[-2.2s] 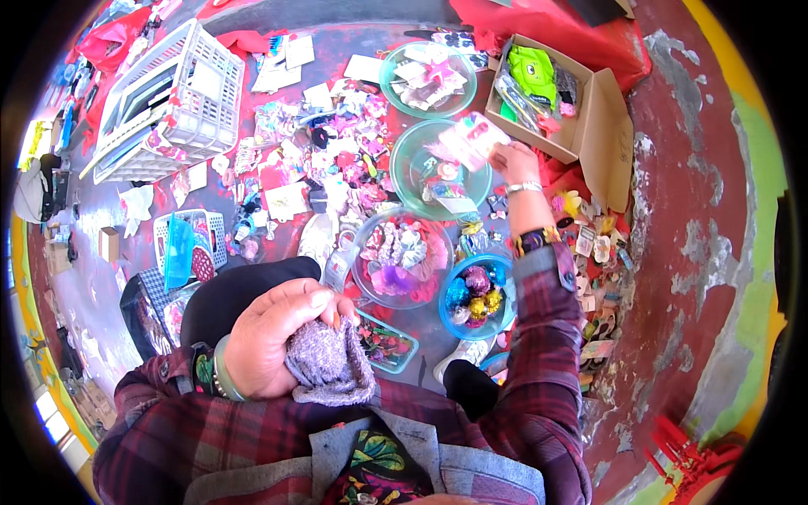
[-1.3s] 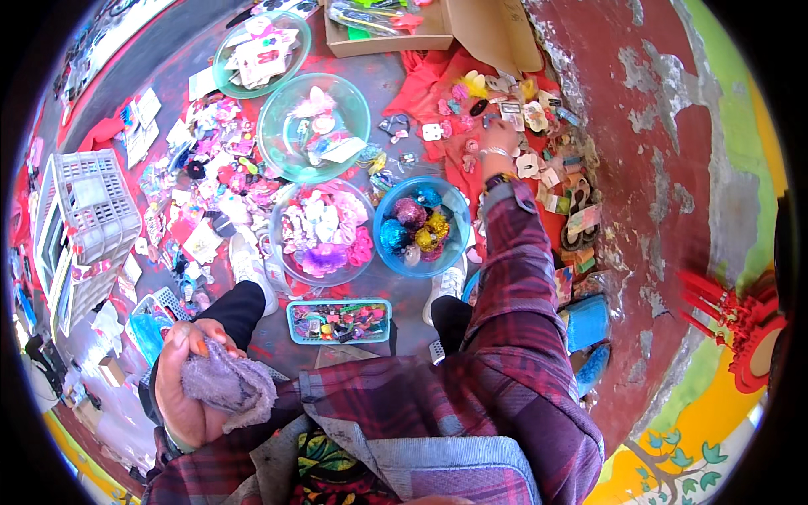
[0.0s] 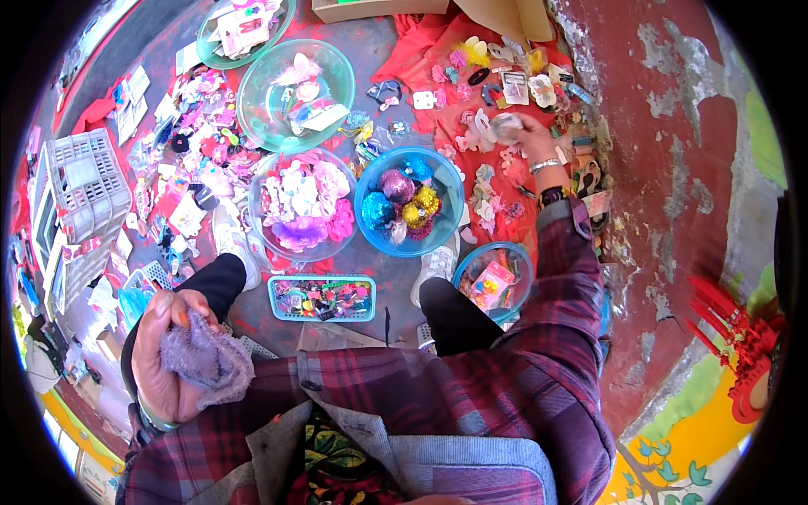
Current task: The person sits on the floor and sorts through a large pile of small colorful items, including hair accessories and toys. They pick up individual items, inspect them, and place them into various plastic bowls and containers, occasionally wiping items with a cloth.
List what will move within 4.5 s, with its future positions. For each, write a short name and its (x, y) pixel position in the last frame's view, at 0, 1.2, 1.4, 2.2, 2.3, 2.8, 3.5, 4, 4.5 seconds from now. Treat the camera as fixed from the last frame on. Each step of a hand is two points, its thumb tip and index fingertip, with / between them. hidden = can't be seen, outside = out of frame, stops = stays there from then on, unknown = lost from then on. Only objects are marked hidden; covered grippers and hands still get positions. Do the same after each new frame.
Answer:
fuzzy purple cloth: (208, 361) (211, 364) (217, 355) (216, 363) (215, 365) (176, 382) (136, 380) (129, 376) (144, 384)
clear silvery ball: (506, 128) (404, 194) stops
white scalloped hair clip card: (533, 141) (533, 141) (533, 141) (548, 153) (545, 145) (415, 68) (314, 52) (220, 10) (272, 23)
left hand: (157, 302)/(175, 319) (160, 302)/(179, 323) (168, 292)/(187, 314) (166, 302)/(185, 324) (165, 305)/(185, 327) (138, 332)/(159, 346) (112, 338)/(124, 351) (110, 339)/(121, 352) (104, 341)/(121, 354)
right hand: (507, 131)/(508, 116) (517, 141)/(512, 139) (527, 161)/(523, 172) (550, 165)/(545, 168) (552, 158)/(547, 158) (439, 79)/(438, 82) (328, 25)/(324, 41) outside/(251, 3) (392, 86)/(396, 88)

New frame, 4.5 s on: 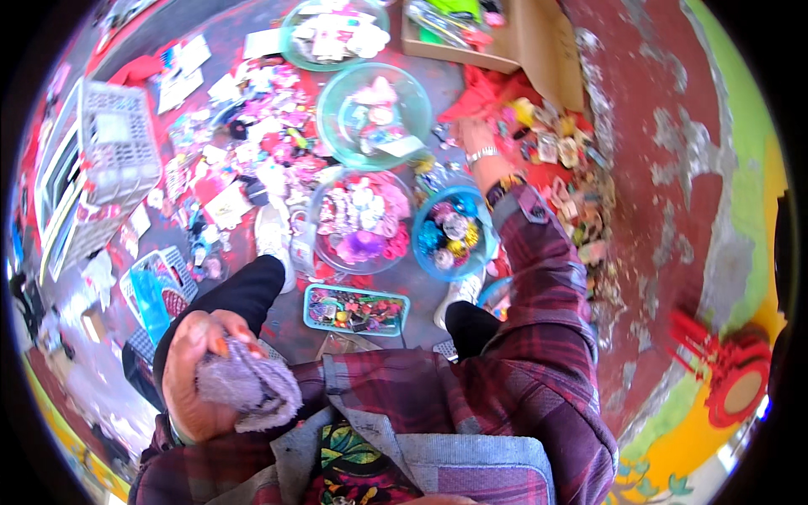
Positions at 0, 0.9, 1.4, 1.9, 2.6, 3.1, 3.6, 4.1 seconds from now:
fuzzy purple cloth: (247, 383) (339, 309) (345, 299) (346, 288) (346, 280) (348, 270) (344, 261) (347, 275)
rectangular card of dark hairpins: (548, 148) (540, 144) (508, 183) (508, 183) hidden hidden hidden hidden
white flower-shaped card: (569, 153) (569, 153) (557, 151) (547, 141) (506, 183) stops
yellow star hair clip: (568, 127) (568, 127) (568, 127) (568, 127) (560, 124) (512, 168) (511, 184) (511, 184)
left hand: (188, 327)/(213, 346) (301, 246)/(312, 270) (310, 236)/(318, 257) (313, 222)/(321, 247) (309, 213)/(318, 236) (314, 206)/(322, 231) (313, 199)/(320, 221) (315, 212)/(323, 238)
right hand: (455, 130)/(456, 131) (523, 154)/(541, 144) (550, 161)/(561, 153) (540, 147)/(553, 142) (550, 124)/(566, 127) (513, 171)/(517, 162) (550, 158)/(562, 153) (533, 167)/(534, 158)

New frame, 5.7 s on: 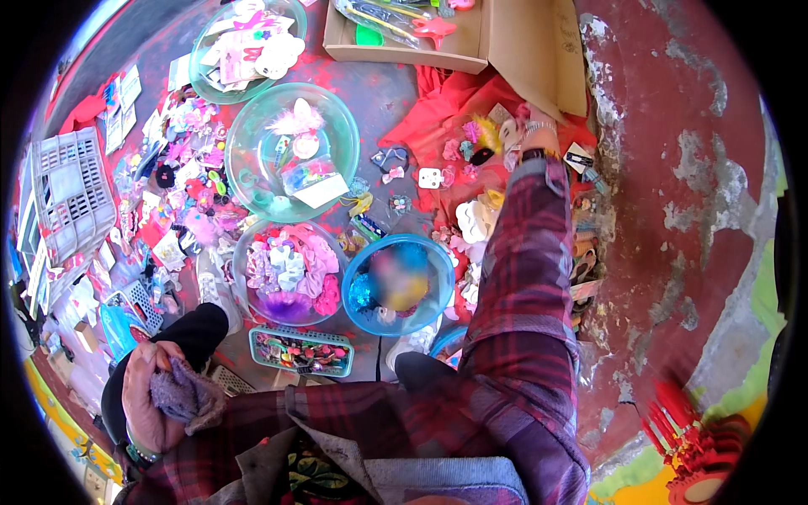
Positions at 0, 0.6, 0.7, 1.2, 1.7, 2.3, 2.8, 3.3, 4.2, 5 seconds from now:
fuzzy purple cloth: (186, 395) (202, 462) (202, 465) outside outside (140, 478) (185, 496) (212, 497) (220, 441) (285, 429)
yellow star hair clip: (494, 199) (494, 199) (494, 199) (494, 199) (494, 199) (494, 199) (494, 199) (494, 199) (494, 199) (506, 211)
bright pink packaged hair accessory: (521, 116) (506, 179) (481, 190) (358, 253) (295, 97) (274, 8) stops
left hand: (143, 350)/(158, 367) (156, 424)/(174, 436) (157, 429)/(174, 441) (193, 480)/(209, 489) (131, 465)/(150, 480) (105, 438)/(121, 453) (136, 459)/(154, 471) (158, 461)/(178, 471) (170, 412)/(185, 415) (252, 389)/(266, 399)
right hand: (510, 121)/(517, 118) (501, 203)/(508, 197) (484, 220)/(495, 210) (371, 293)/(390, 266) (299, 106)/(307, 106) (344, 18)/(353, 8) (472, 253)/(473, 248) (450, 200)/(452, 196) (495, 212)/(506, 203) (506, 211)/(519, 200)

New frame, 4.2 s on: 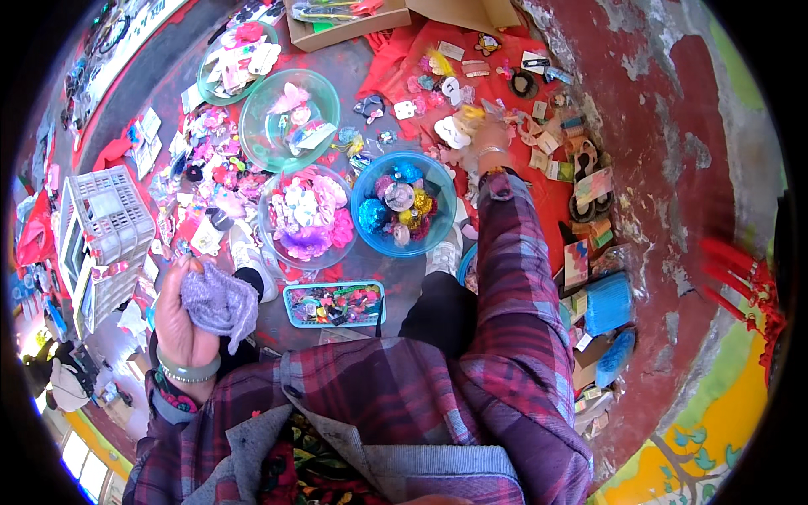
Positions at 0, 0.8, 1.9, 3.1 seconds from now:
fuzzy purple cloth: (220, 303) (285, 295) (189, 341) (178, 342)
yellow star hair clip: (472, 114) (476, 115) (361, 93) (182, 91)
left hand: (178, 261)/(191, 264) (254, 243)/(266, 253) (152, 295)/(166, 306) (128, 301)/(140, 315)
right hand: (477, 130)/(485, 121) (486, 125)/(495, 114) (409, 88)/(404, 87) (568, 159)/(567, 158)

